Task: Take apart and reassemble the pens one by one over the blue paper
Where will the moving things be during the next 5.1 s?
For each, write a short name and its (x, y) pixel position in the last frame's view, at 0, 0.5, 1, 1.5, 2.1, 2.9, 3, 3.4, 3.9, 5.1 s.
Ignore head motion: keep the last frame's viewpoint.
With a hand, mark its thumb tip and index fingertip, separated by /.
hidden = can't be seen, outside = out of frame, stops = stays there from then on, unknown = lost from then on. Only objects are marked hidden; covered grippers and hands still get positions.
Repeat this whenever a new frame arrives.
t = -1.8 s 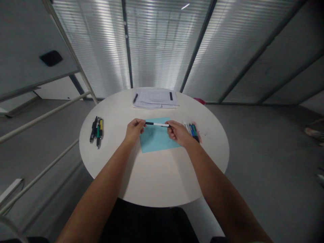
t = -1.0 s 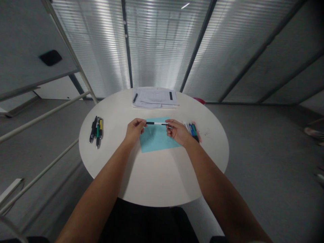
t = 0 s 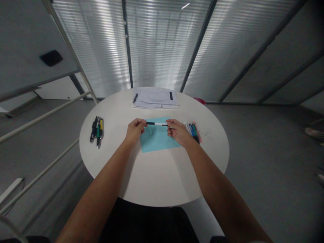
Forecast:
white pen barrel with black grip: (158, 124) (159, 124) (160, 123) (162, 123) (164, 122) (168, 120) stops
left hand: (147, 121)/(146, 124) (147, 121)/(146, 124) (145, 121)/(146, 122) (143, 120)/(143, 121) (140, 120)/(140, 120) (144, 126)/(144, 126) (145, 126)/(144, 127) (144, 129)/(144, 128) (141, 129)/(144, 125) (148, 129)/(150, 123)
right hand: (168, 124)/(167, 122) (168, 124)/(167, 122) (169, 124)/(168, 122) (171, 123)/(170, 121) (173, 122)/(172, 121) (177, 121)/(175, 120) stops

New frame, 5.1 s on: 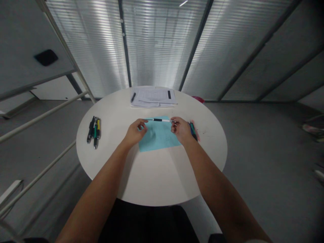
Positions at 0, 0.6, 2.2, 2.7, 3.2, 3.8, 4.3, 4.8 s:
white pen barrel with black grip: (166, 121) (165, 121) hidden (168, 124) (170, 123) (170, 123) (171, 122) (171, 118)
left hand: (146, 129)/(148, 123) (145, 121)/(144, 121) (137, 120)/(135, 118) stops

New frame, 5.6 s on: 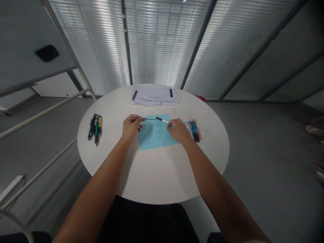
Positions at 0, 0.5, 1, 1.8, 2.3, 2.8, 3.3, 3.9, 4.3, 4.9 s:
thin black ink refill: (149, 119) (153, 122) (154, 123) (158, 124) stops
left hand: (143, 118)/(140, 118) (147, 121)/(145, 120) (147, 121)/(145, 120) (150, 128)/(151, 128) (150, 129)/(150, 128) (133, 116)/(138, 118) unknown
right hand: (170, 127)/(168, 127) (164, 126)/(162, 121) (162, 124)/(162, 126) (166, 125)/(166, 126) (166, 126)/(165, 126) (175, 119)/(174, 118) (176, 119)/(173, 120) (173, 121)/(171, 120) (169, 125)/(167, 123) (167, 125)/(166, 124)

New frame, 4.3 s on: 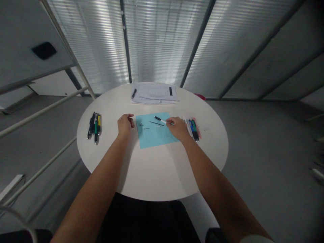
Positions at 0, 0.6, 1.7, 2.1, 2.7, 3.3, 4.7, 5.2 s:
white pen barrel with black grip: (165, 122) (165, 122) (174, 116) (169, 123) (170, 122) (173, 119) (161, 125) (161, 125)
thin black ink refill: (157, 124) (157, 124) (157, 124) (158, 123) (158, 120) (159, 116) (140, 114) (140, 114)
left hand: (130, 116)/(133, 116) (131, 116)/(133, 116) (130, 116)/(133, 116) (130, 116)/(133, 116) (131, 116)/(133, 116) (133, 115)/(135, 115) (145, 113)/(144, 116) (145, 113)/(144, 116)
right hand: (168, 123)/(167, 121) (167, 123)/(165, 122) (173, 118)/(172, 120) (166, 125)/(165, 123) (167, 122)/(166, 122) (168, 118)/(168, 120) (159, 126)/(153, 119) (160, 126)/(153, 119)

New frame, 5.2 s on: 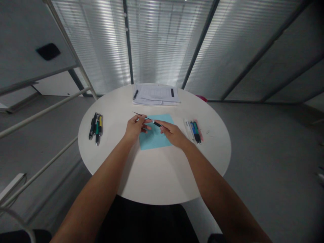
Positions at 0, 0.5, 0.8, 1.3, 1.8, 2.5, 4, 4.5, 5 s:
white pen barrel with black grip: (163, 127) (163, 127) (163, 127) (164, 125) (171, 123) (167, 129) (170, 128) (167, 129) (164, 127)
thin black ink refill: (142, 115) (144, 117) (146, 118) (152, 117) hidden hidden hidden hidden hidden
left hand: (147, 115)/(146, 117) (148, 116)/(147, 118) (151, 119)/(152, 121) (152, 120)/(154, 121) (146, 121)/(148, 120) (146, 122)/(149, 120) (145, 122)/(148, 121) (157, 130)/(156, 125) (157, 131)/(157, 130)
right hand: (161, 128)/(155, 121) (162, 127)/(155, 120) (161, 128)/(155, 121) (161, 126)/(158, 122) (165, 123)/(164, 119) (160, 130)/(159, 128) (163, 127)/(162, 126) (161, 129)/(160, 129) (162, 129)/(156, 126)

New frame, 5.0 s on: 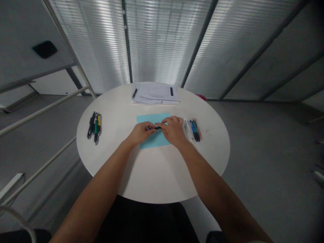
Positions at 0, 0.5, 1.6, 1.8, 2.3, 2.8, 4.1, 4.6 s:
white pen barrel with black grip: (164, 126) (163, 124) (167, 121) (167, 121) (166, 122) (167, 120) (171, 119) (167, 121)
right hand: (161, 128)/(156, 125) (164, 126)/(154, 123) (166, 116)/(165, 113) (169, 113)/(166, 113) (172, 111)/(168, 113) (174, 111)/(168, 112) (178, 110)/(172, 111) (172, 112)/(168, 114)

